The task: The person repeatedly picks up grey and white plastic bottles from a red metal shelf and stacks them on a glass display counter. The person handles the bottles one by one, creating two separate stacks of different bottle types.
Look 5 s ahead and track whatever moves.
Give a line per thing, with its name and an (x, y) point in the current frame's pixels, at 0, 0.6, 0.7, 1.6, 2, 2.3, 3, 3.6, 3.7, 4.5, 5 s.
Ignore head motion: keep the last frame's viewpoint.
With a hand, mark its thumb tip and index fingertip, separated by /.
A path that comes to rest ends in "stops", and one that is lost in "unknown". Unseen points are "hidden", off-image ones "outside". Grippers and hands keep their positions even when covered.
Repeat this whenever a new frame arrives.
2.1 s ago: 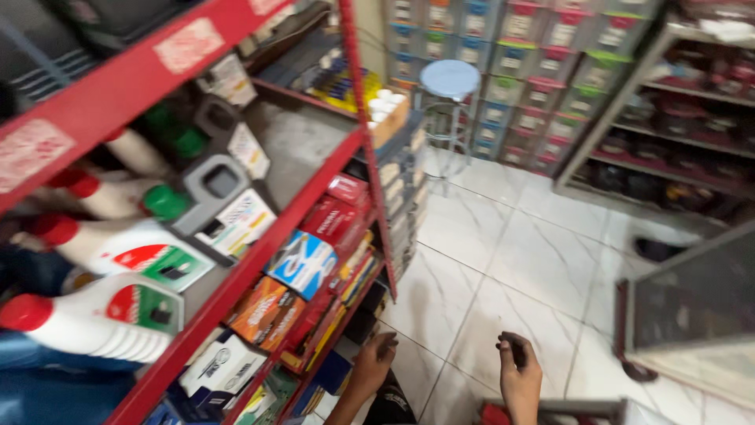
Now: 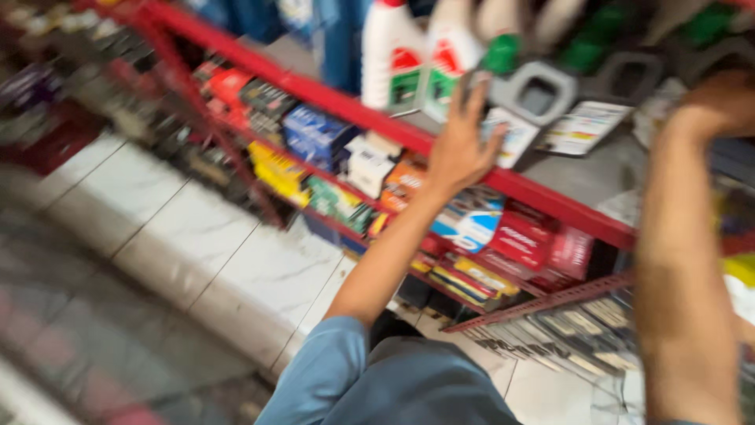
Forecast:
grey coolant bottle with green cap: hidden outside (733, 369) outside outside outside outside outside outside outside outside
left hand: (504, 127)/(481, 76) (540, 239)/(519, 178) (569, 323)/(569, 248) outside outside outside outside outside outside outside (487, 395)/(505, 393)

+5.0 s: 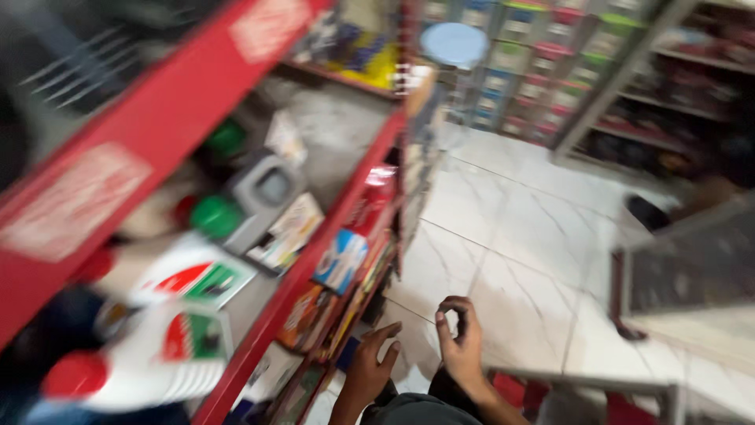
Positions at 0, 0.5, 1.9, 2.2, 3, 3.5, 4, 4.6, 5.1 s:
grey coolant bottle with green cap: (262, 139) (262, 139) (444, 288) (470, 323) outside outside outside outside outside
left hand: (398, 344)/(398, 323) (359, 347)/(348, 324) (447, 316)/(397, 279) (447, 324)/(441, 293) outside outside outside outside outside
right hand: (440, 314)/(443, 307) (324, 178)/(324, 157) (459, 251)/(449, 223) (491, 321)/(494, 288) outside outside outside outside outside

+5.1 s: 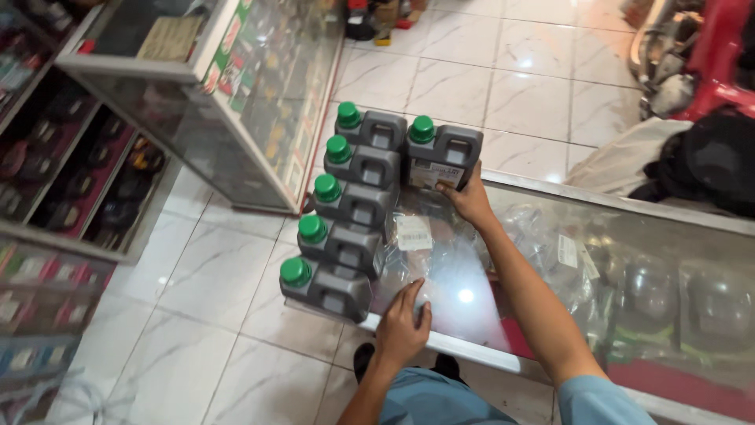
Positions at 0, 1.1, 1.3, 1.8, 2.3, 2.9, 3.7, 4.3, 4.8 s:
grey coolant bottle with green cap: (444, 156) hidden hidden hidden hidden hidden (414, 133) stops
grey coolant bottle with green cap: hidden hidden hidden hidden hidden hidden outside (457, 310) (442, 227)
left hand: (427, 304)/(420, 279) outside outside outside outside outside outside/(266, 406) (431, 333)/(415, 270) (400, 290)/(398, 255)
right hand: (439, 186)/(463, 158) outside/(256, 407) outside outside outside outside (311, 408)/(317, 353) (482, 306)/(495, 283) (468, 228)/(486, 214)

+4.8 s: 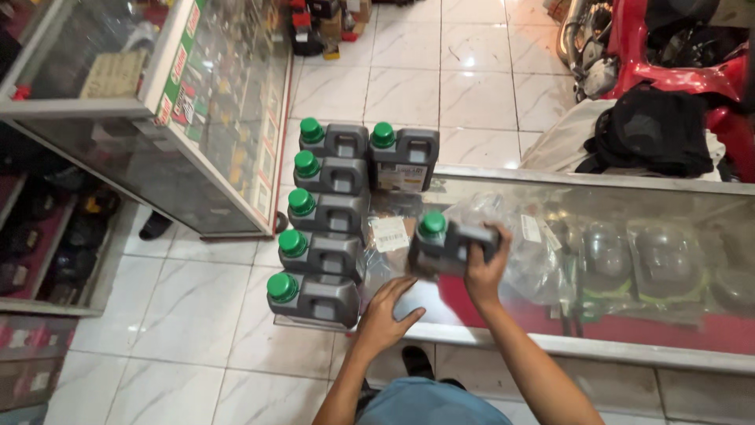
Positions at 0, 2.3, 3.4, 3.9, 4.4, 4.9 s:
left hand: (423, 311)/(414, 277) outside unknown

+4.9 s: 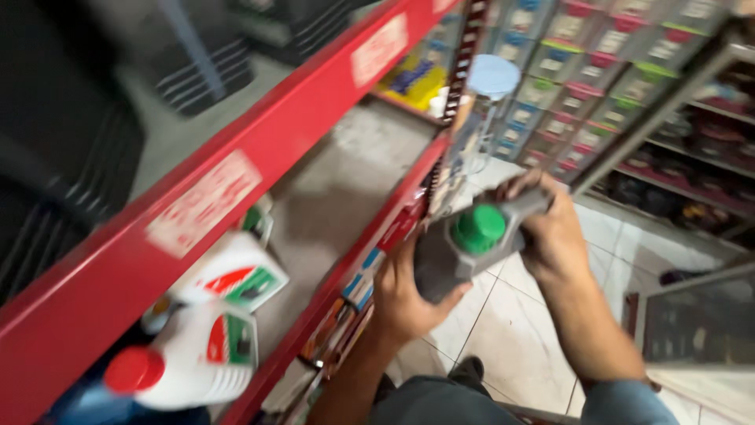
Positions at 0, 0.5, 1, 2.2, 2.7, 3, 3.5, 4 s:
grey coolant bottle with green cap: (474, 242) (519, 370) outside outside outside outside stops
left hand: (464, 283)/(414, 226) (512, 365)/(511, 341) outside outside outside outside (495, 363)/(500, 357) (325, 233)/(317, 214)
right hand: (503, 211)/(514, 194) (533, 379)/(537, 360) outside outside outside outside (607, 418)/outside (411, 201)/(416, 181)

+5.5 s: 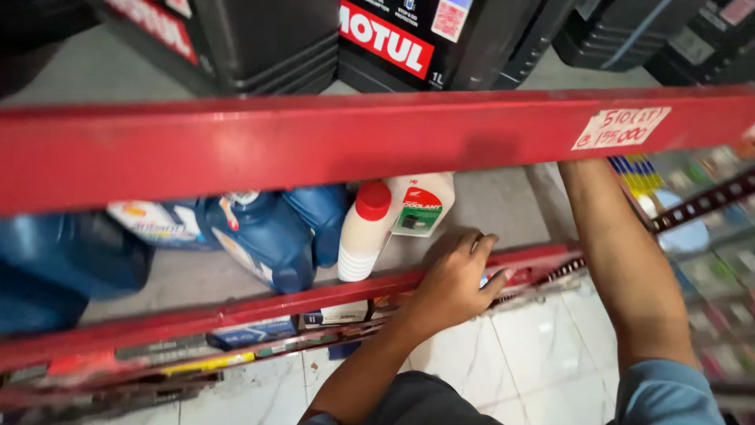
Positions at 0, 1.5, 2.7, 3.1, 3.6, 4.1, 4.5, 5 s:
left hand: (507, 273)/(494, 236) outside outside outside outside outside outside outside
right hand: (549, 87)/(548, 78) outside outside outside outside outside outside outside

